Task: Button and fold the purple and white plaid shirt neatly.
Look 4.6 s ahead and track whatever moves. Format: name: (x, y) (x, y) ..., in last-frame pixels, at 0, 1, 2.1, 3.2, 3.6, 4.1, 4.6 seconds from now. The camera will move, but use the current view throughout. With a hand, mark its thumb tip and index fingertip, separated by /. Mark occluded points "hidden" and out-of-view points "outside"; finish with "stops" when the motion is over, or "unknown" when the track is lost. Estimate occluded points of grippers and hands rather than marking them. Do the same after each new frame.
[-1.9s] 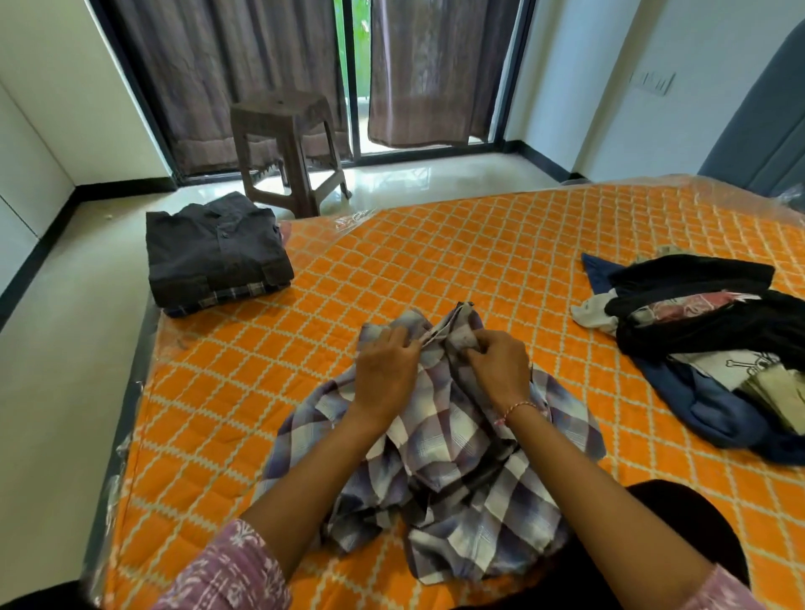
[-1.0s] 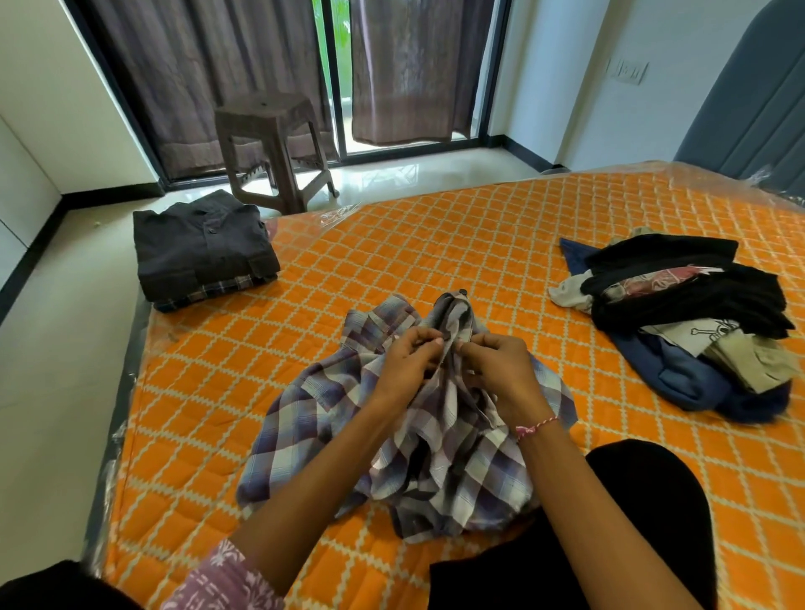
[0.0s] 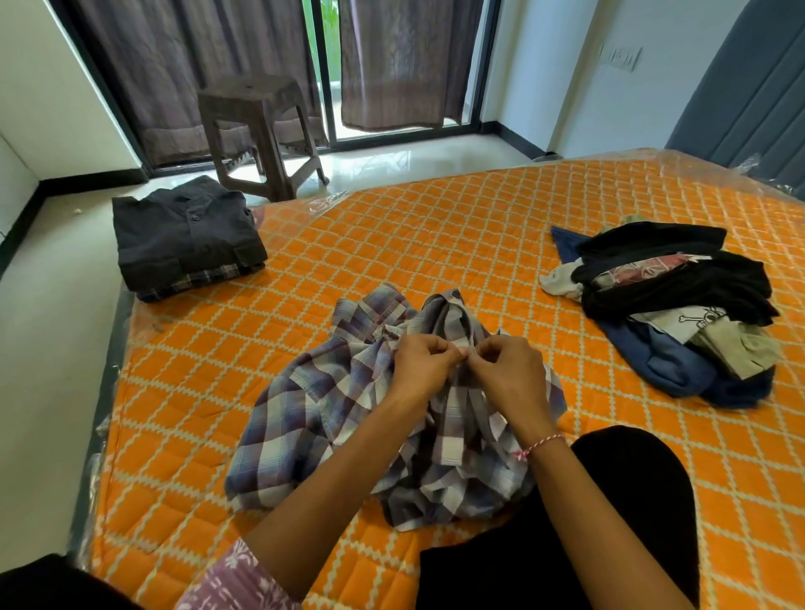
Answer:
purple and white plaid shirt: (434, 425) (368, 405) (366, 406) (390, 400) (388, 343) (382, 261) (378, 238)
left hand: (462, 346)/(463, 360) (454, 350)/(457, 360) (449, 358)/(456, 367) (347, 336)/(342, 339) (339, 226)/(341, 247) (293, 115)/(305, 115) (256, 31)/(275, 25)
right hand: (471, 349)/(469, 366) (459, 361)/(454, 366) (459, 361)/(452, 367) (406, 327)/(423, 319) (410, 224)/(419, 249) (472, 120)/(473, 135) (439, 121)/(449, 117)

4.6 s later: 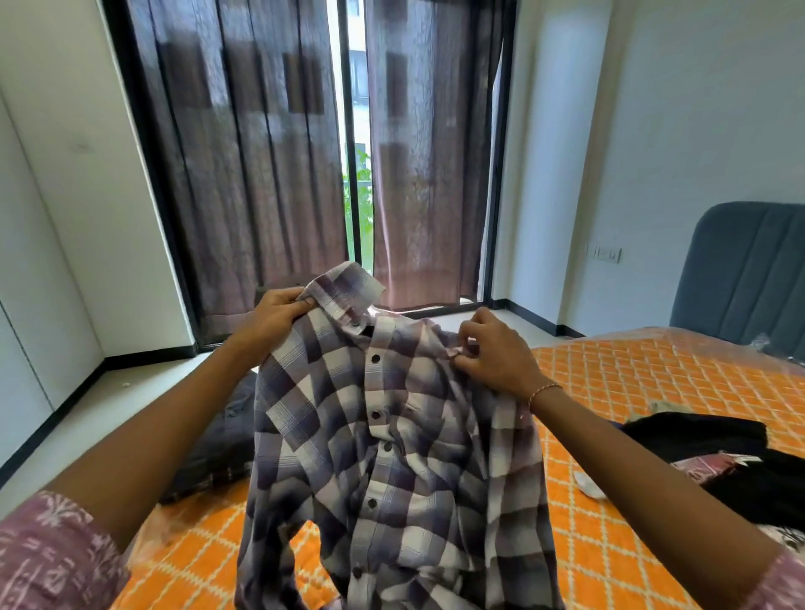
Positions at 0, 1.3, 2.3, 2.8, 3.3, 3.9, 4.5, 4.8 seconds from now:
purple and white plaid shirt: (402, 459) (412, 434) (427, 292) (425, 393) (419, 390) (403, 349) (408, 462) (407, 472)
left hand: (314, 297)/(329, 295) (299, 323)/(285, 320) (318, 174)/(312, 120) (332, 340)/(324, 330) (354, 304)/(361, 311) (339, 354)/(337, 327) (322, 546)/(330, 564) (364, 565)/(363, 577)
right hand: (455, 351)/(464, 348) (455, 309)/(461, 326) (559, 131)/(547, 132) (505, 307)/(512, 307) (472, 300)/(461, 304) (489, 333)/(469, 309) (509, 540)/(511, 551) (459, 554)/(464, 558)

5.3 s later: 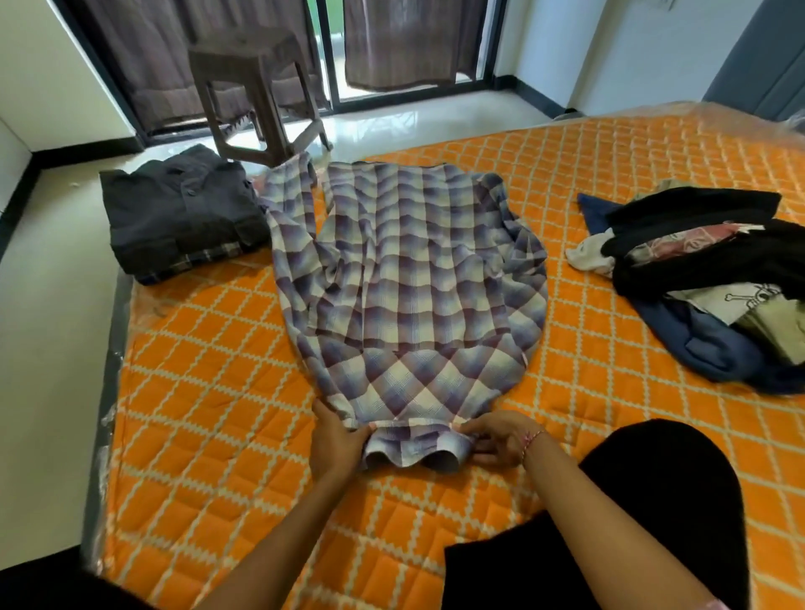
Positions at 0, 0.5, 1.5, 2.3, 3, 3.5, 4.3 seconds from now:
purple and white plaid shirt: (405, 299) (412, 312) (433, 312) (419, 337) (414, 346) (409, 284) (392, 290)
left hand: (379, 421)/(327, 396) (413, 409)/(391, 360) (466, 362)/(444, 339) (277, 309)/(256, 297) (331, 298)/(308, 279) (336, 221)/(341, 226) (325, 214)/(328, 213)
right hand: (454, 434)/(457, 436) (515, 382)/(520, 385) (597, 331)/(609, 325) (509, 281)/(523, 292) (501, 278)/(509, 295) (480, 211)/(477, 220) (416, 236)/(410, 235)

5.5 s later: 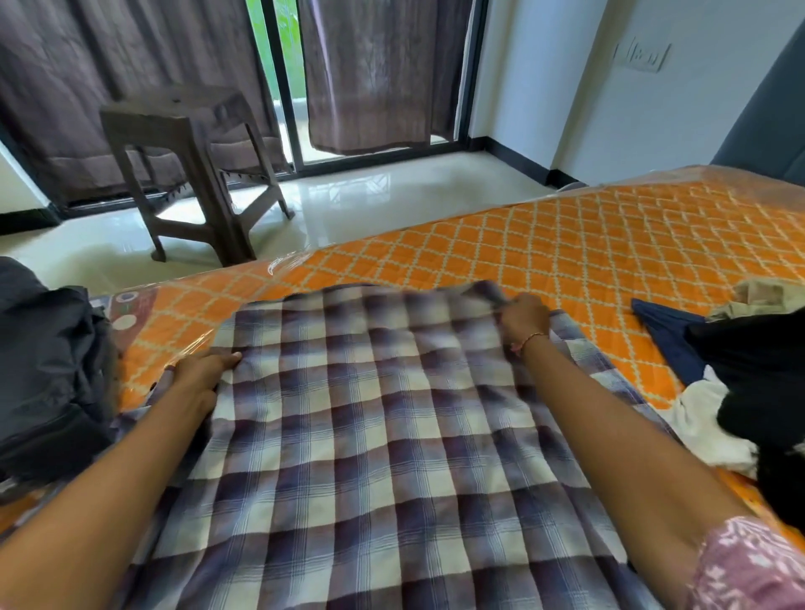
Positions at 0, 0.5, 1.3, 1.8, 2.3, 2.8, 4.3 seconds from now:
purple and white plaid shirt: (371, 465) (415, 500) (406, 573) outside outside outside (308, 446)
left hand: (244, 359)/(243, 356) (483, 405)/(448, 356) (601, 472)/(544, 429) outside/(315, 596) outside/(148, 599) outside (438, 331)/(415, 323)
right hand: (513, 308)/(512, 316) (511, 395)/(508, 401) outside/(801, 443) outside outside outside (462, 366)/(460, 360)

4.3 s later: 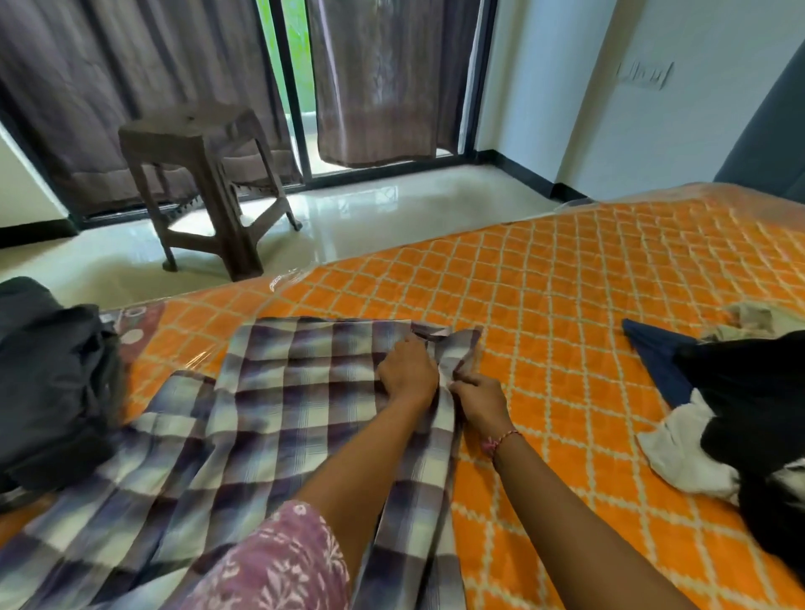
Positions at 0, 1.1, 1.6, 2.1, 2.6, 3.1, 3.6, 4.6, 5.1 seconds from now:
purple and white plaid shirt: (302, 459) (325, 478) (320, 471) (365, 468) (337, 468) (313, 452) (344, 474) (284, 585) outside
left hand: (429, 349)/(408, 340) (361, 341)/(365, 350) (330, 323)/(373, 338) (445, 386)/(423, 346) (263, 344)/(236, 352) (437, 379)/(427, 345) (393, 351)/(401, 361) (443, 560)/(430, 564) outside
right hand: (452, 384)/(451, 377) (398, 357)/(415, 325) (379, 327)/(392, 339) (513, 339)/(516, 361) (515, 337)/(517, 346) (518, 288)/(524, 300) (435, 302)/(430, 312) (458, 473)/(482, 437) outside

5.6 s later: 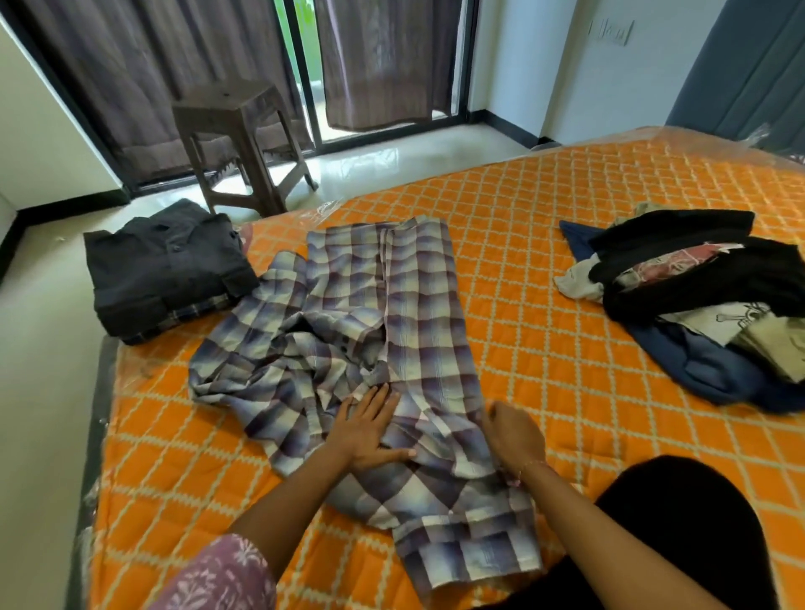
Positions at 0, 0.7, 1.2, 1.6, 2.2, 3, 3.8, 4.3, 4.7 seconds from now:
purple and white plaid shirt: (371, 377) (357, 388) (341, 362) (346, 362) (357, 363) (381, 313) (365, 328) stops
left hand: (415, 454)/(397, 388) (305, 364)/(288, 367) (304, 327)/(262, 337) (294, 288)/(304, 284) (351, 227)/(359, 225) (386, 211)/(408, 219) (341, 202)/(360, 200) (369, 184)/(366, 196) (363, 233)/(366, 234)
right hand: (475, 409)/(485, 428) (377, 400)/(376, 401) (338, 313)/(345, 318) (338, 208)/(339, 210) (391, 256)/(370, 263) (389, 203)/(399, 195) (395, 214)/(391, 220) (391, 200)/(379, 210) (404, 220)/(391, 219)

